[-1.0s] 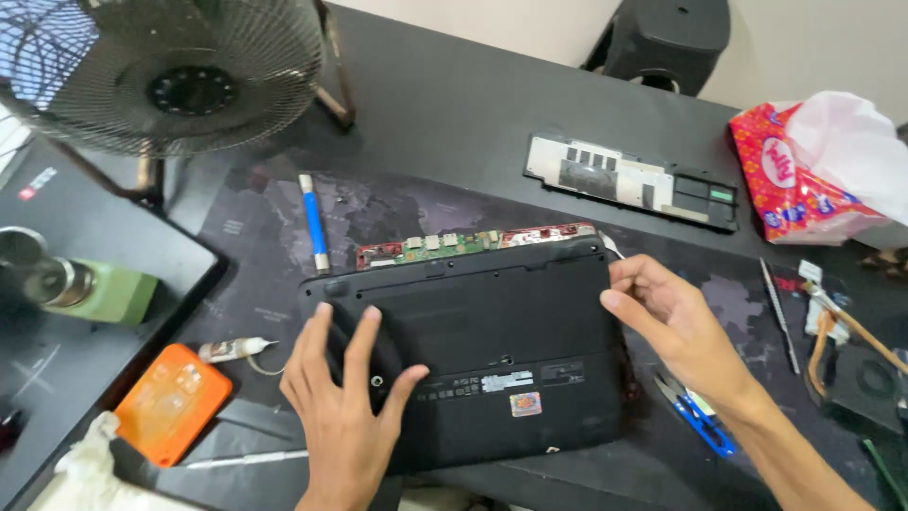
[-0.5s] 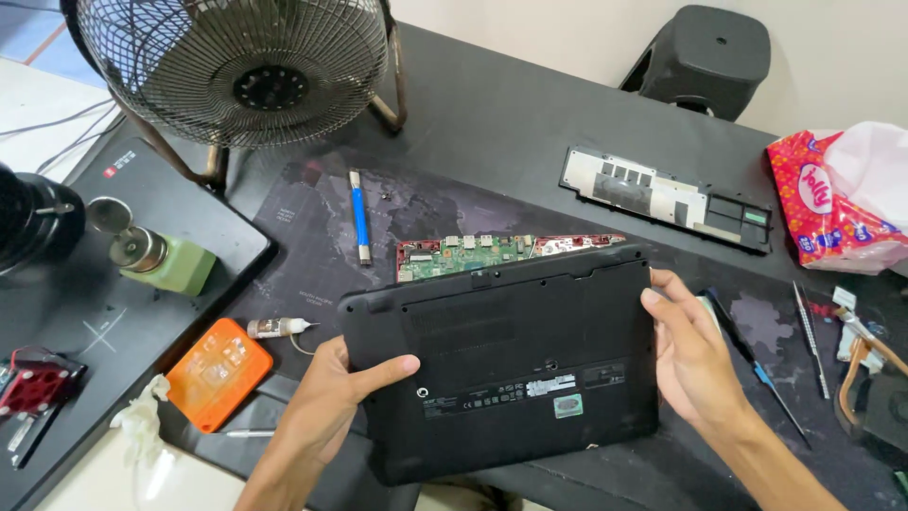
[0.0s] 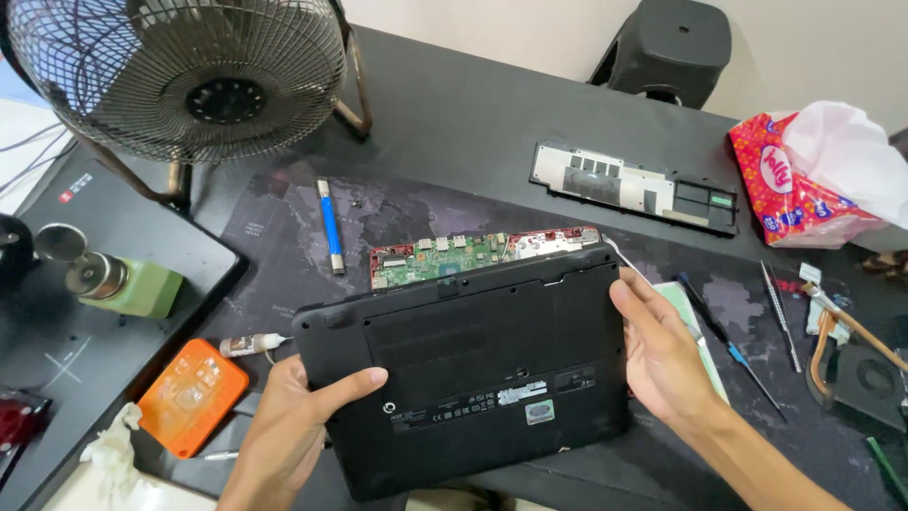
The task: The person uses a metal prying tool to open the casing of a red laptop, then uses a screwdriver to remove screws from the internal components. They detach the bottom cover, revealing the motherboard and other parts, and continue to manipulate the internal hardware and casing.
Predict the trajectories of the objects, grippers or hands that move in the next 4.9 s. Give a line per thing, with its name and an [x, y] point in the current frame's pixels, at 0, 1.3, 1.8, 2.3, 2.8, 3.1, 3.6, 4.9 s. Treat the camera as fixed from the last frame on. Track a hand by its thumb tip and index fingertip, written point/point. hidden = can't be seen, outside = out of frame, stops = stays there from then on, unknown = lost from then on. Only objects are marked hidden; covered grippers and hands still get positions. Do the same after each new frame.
black laptop bottom cover: [465, 372] [463, 390] [462, 429] [489, 457] [637, 408] [883, 437] [832, 414] [858, 398]
long silver and black laptop access panel: [634, 189] [634, 189] [634, 189] [634, 189] [634, 189] [634, 189] [634, 189] [669, 160]
left hand: [376, 378]/[377, 351] [361, 386]/[357, 360] [378, 415]/[372, 395] [408, 429]/[406, 400] [522, 385]/[517, 325] [736, 398]/[695, 273] [702, 326]/[692, 263] [644, 185]/[646, 181]
right hand: [621, 290]/[604, 273] [609, 321]/[591, 288] [518, 382]/[546, 325] [494, 401]/[586, 355] outside/[879, 473] outside [741, 472]/[764, 466] [824, 421]/[839, 412]

